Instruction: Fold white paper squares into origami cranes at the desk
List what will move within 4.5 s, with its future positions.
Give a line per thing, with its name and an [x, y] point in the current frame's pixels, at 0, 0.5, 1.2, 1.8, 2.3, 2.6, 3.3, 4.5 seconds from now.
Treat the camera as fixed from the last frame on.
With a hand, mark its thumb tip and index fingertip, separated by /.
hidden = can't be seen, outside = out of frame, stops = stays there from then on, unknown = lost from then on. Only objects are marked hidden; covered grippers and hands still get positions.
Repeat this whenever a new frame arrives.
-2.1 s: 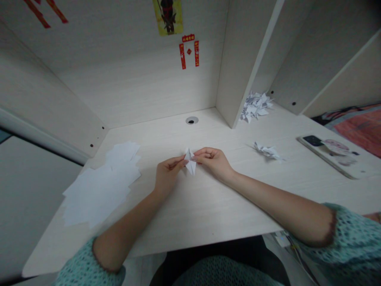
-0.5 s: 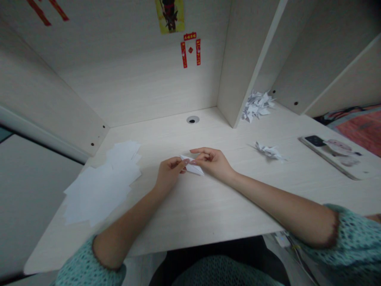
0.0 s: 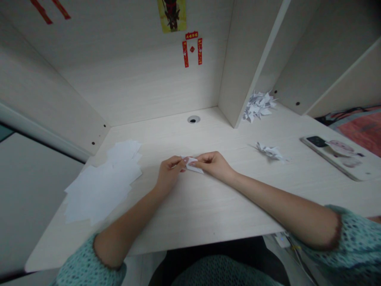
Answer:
left hand: [189, 160]/[190, 167] [187, 158]/[189, 164] [183, 154]/[188, 162] [188, 159]/[189, 163] [186, 158]/[188, 162] [182, 153]/[186, 160] [189, 160]/[191, 163] [192, 162]/[188, 172]
right hand: [191, 164]/[191, 167] [190, 169]/[199, 175] [190, 166]/[195, 173] [189, 169]/[196, 175] [189, 169]/[195, 174] [189, 171]/[197, 175] [191, 163]/[193, 171] [187, 172]/[197, 178]

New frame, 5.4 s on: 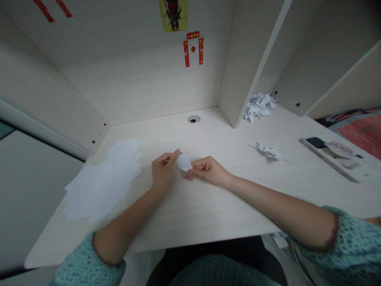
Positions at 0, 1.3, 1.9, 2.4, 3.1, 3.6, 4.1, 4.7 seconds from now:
partly folded white paper crane: [185, 164] [190, 155] [191, 156] [194, 156] stops
left hand: [178, 151]/[181, 156] [188, 161]/[190, 155] [188, 161]/[189, 158] [190, 163]/[190, 160] [190, 162]/[190, 159] stops
right hand: [186, 174]/[185, 177] [194, 160]/[191, 150] [194, 162]/[190, 155] [195, 157]/[194, 158] [195, 156]/[194, 157] stops

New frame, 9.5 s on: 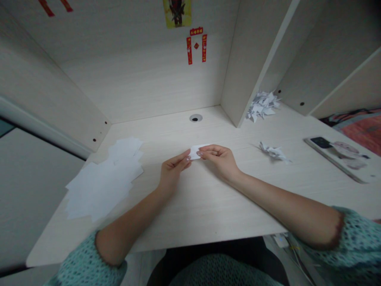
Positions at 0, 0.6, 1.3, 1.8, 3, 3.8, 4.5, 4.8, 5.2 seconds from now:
left hand: [191, 159]/[189, 151] [190, 156]/[191, 150] [195, 160]/[195, 162] [196, 162]/[198, 160] [195, 161]/[198, 162] [191, 156]/[186, 152] [192, 161]/[191, 153] stops
right hand: [199, 154]/[200, 150] [200, 154]/[202, 153] [198, 157]/[198, 154] [200, 153]/[212, 154] [202, 151]/[213, 148] [196, 163]/[197, 153] stops

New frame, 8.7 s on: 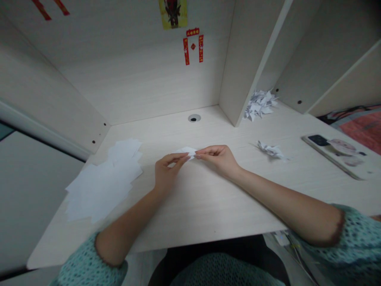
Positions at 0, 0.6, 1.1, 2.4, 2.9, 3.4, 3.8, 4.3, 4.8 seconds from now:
left hand: [188, 158]/[188, 155] [188, 157]/[187, 153] [188, 158]/[187, 153] [187, 158]/[185, 152] [187, 157]/[185, 150] [191, 159]/[178, 141] [190, 159]/[190, 163] stops
right hand: [197, 156]/[197, 154] [197, 156]/[196, 152] [197, 156]/[197, 154] [198, 155]/[198, 151] [204, 147]/[197, 142] [194, 159]/[193, 160] [195, 158]/[195, 160] stops

